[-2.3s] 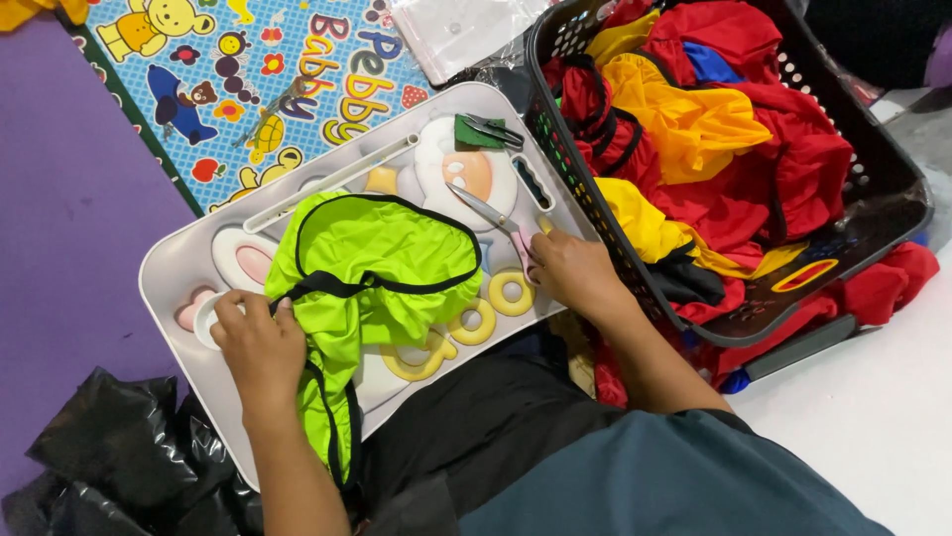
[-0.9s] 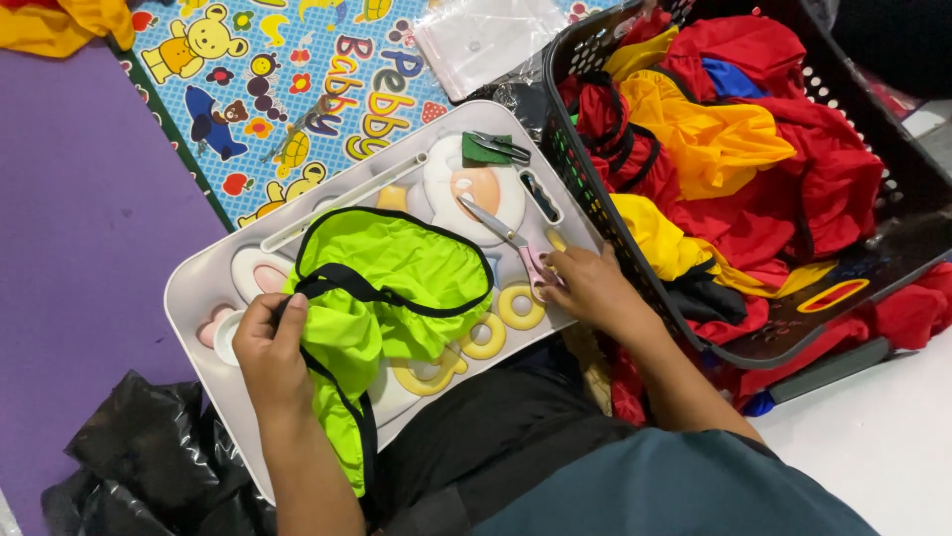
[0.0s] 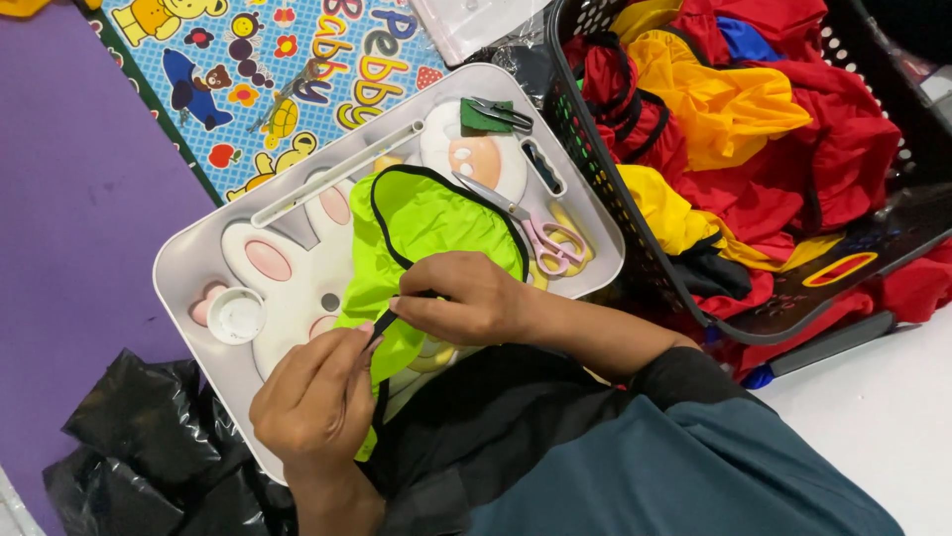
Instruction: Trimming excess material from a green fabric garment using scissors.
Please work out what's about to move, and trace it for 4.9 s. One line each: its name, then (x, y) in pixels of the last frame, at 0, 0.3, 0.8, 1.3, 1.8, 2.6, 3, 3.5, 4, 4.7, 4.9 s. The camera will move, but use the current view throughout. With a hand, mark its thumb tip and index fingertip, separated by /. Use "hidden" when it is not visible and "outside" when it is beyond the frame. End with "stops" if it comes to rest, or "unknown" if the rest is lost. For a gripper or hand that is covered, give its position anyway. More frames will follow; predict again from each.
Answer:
neon green garment with black trim: (416, 261) (414, 267) (407, 272) (393, 309) (375, 300) (348, 275) (311, 348) (335, 291) (367, 283) (357, 271) (367, 273)
left hand: (363, 342)/(364, 331) (356, 338)/(353, 342) (335, 344)/(321, 337) (321, 376)/(325, 364) (336, 321)/(307, 307) (284, 344)/(285, 363) (276, 443)/(250, 448) (353, 320)/(343, 308) (326, 323)/(340, 324) (345, 332)/(349, 323) (335, 330)/(333, 328)
right hand: (399, 305)/(403, 300) (423, 287)/(429, 290) (424, 295)/(411, 291) (394, 274)/(385, 275) (396, 278)/(389, 260) (381, 252)/(365, 249) (311, 294)/(290, 283) (400, 296)/(395, 295) (432, 239)/(436, 240) (392, 290)/(393, 293) (395, 278)/(405, 286)

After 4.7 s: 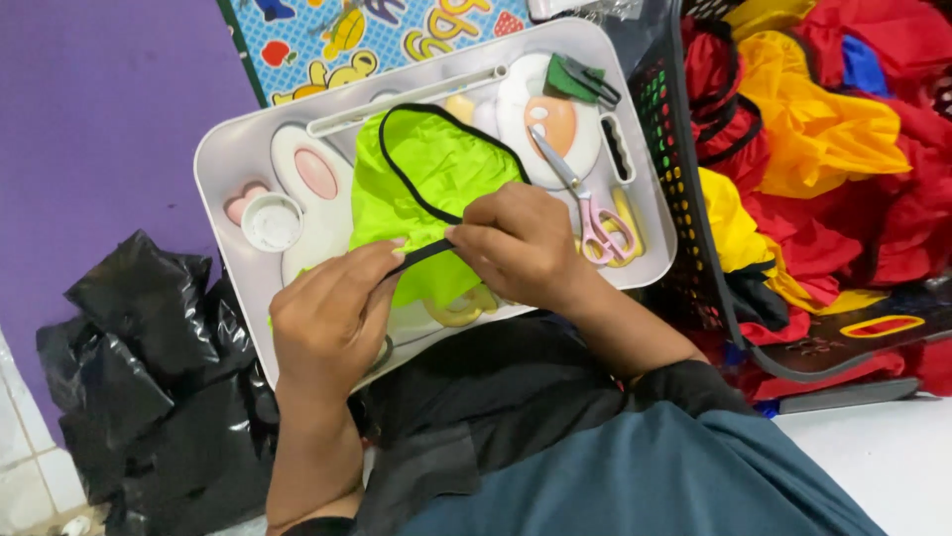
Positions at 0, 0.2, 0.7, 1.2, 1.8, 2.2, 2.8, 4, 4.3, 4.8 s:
neon green garment with black trim: (421, 201) (430, 205) (422, 211) (417, 205) (431, 207) (431, 203) (430, 208) (425, 210) (413, 220) (421, 206)
left hand: (395, 262)/(403, 254) (382, 259)/(382, 256) (390, 271)/(395, 255) (402, 281)/(407, 262) (403, 273)/(399, 261) (404, 282)/(402, 271) (392, 271)/(395, 269) (341, 254)/(339, 231) (311, 270)/(302, 240) (425, 320)/(444, 309)
right hand: (453, 230)/(452, 233) (459, 217)/(466, 229) (462, 231)/(460, 216) (449, 252)/(439, 228) (468, 226)/(478, 223) (457, 248)/(462, 245) (454, 243)/(459, 244) (459, 230)/(464, 232) (475, 213)/(483, 220) (482, 207)/(488, 199)

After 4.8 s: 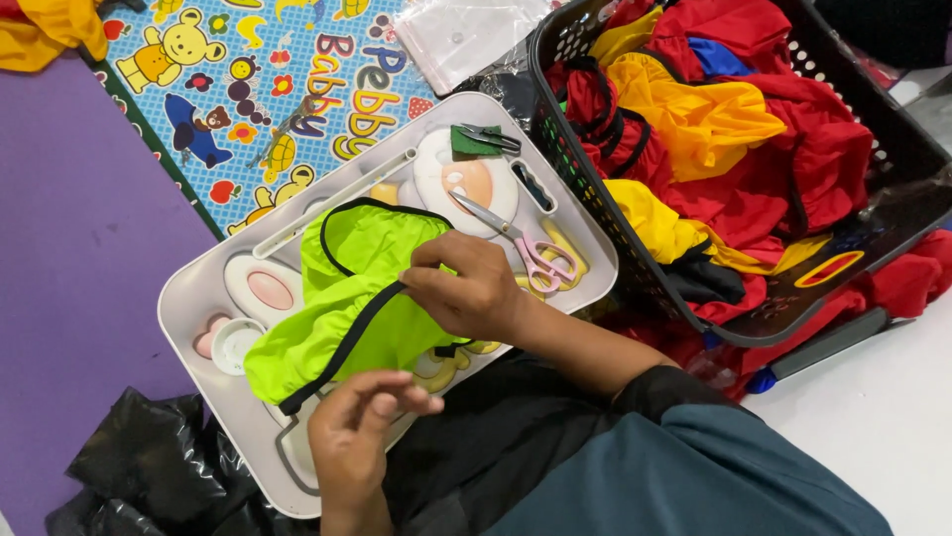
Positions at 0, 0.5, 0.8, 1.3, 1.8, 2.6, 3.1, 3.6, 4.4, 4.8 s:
neon green garment with black trim: (354, 298) (365, 288) (386, 295) (377, 306) (379, 308) (316, 310) (361, 289) (356, 287) (375, 289) (337, 307)
left hand: (387, 396)/(405, 381) (346, 363)/(337, 338) (314, 369)/(319, 363) (315, 285)/(328, 272) (303, 311)/(298, 294) (207, 356)/(213, 374) (384, 515)/(406, 515) unknown
right hand: (409, 282)/(410, 276) (411, 289)/(407, 284) (422, 270)/(422, 274) (409, 239)/(402, 234) (388, 242)/(402, 250) (367, 245)/(363, 246) (421, 239)/(410, 229) (416, 225)/(407, 195) (420, 235)/(418, 218) (399, 236)/(403, 236)

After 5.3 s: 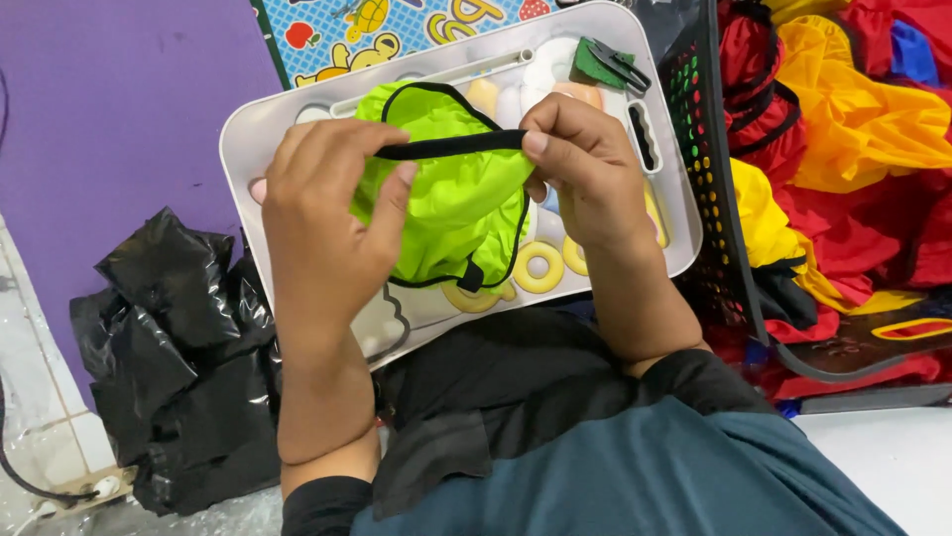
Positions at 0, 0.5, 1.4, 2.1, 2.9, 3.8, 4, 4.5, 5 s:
neon green garment with black trim: (446, 186) (424, 172) (421, 169) (420, 180) (420, 177) (395, 177) stops
pink-handled scissors: (632, 218) (632, 218) (632, 218) (598, 177) (612, 179) (553, 232) (550, 231) (564, 215) (552, 231)
left hand: (412, 174)/(400, 140) (460, 204)/(472, 183) (464, 181)/(457, 160) (450, 153)/(430, 141) (462, 166)/(448, 163) (470, 203)/(462, 190) stops
right hand: (531, 143)/(524, 151) (492, 188)/(510, 157) (491, 204)/(488, 174) (619, 221)/(640, 208) (613, 241)/(615, 227) (580, 316)/(574, 263) (576, 310)/(574, 259) stops

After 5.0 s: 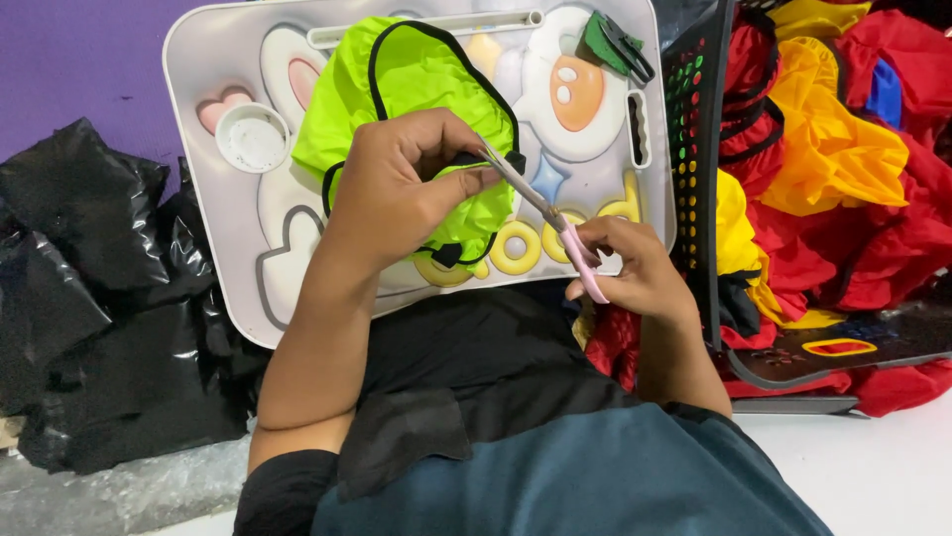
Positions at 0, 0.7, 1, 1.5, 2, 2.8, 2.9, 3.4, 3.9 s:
neon green garment with black trim: (409, 127) (412, 126) (410, 127) (411, 127) (453, 112) (501, 129) (503, 130) (475, 136) (463, 158)
pink-handled scissors: (553, 219) (552, 221) (543, 223) (554, 219) (604, 167) (607, 181) (609, 182) (670, 200) (670, 200)
left hand: (486, 181)/(486, 164) (483, 180)/(486, 165) (486, 181)/(485, 164) (480, 177)/(482, 162) (491, 174)/(495, 140) (489, 200)/(507, 185) (489, 201)/(507, 190) (499, 213)/(518, 201) (280, 148)/(291, 167)
right hand: (564, 298)/(570, 249) (569, 311)/(566, 259) (561, 310)/(559, 262) (559, 301)/(561, 259) (614, 234)/(625, 207) (620, 233)/(628, 218) (618, 234)/(628, 219) (522, 220)/(544, 201) (589, 156)/(599, 170)

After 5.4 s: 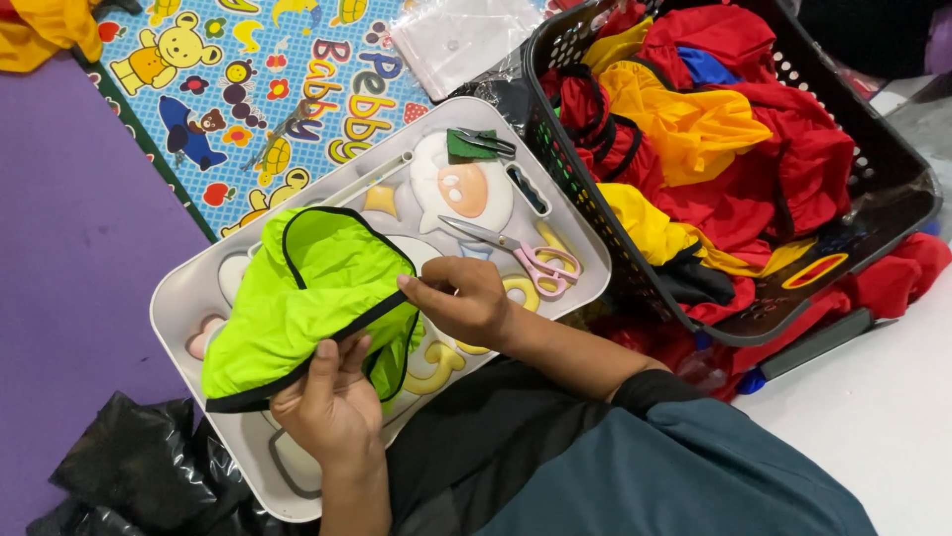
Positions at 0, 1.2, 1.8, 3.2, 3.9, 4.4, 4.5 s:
neon green garment with black trim: (315, 310) (337, 290) (311, 302) (297, 302) (304, 307) stops
left hand: (324, 346)/(313, 329) (303, 352)/(309, 347) (276, 365)/(246, 336) (325, 314)/(352, 319) (431, 337)/(423, 315) (362, 335)/(358, 319) (362, 339)/(357, 321)
right hand: (407, 281)/(412, 283) (432, 259)/(414, 273) (413, 284)/(399, 281) (425, 254)/(421, 291) (412, 258)/(401, 257) (403, 281)/(398, 277) (398, 290)/(392, 289)

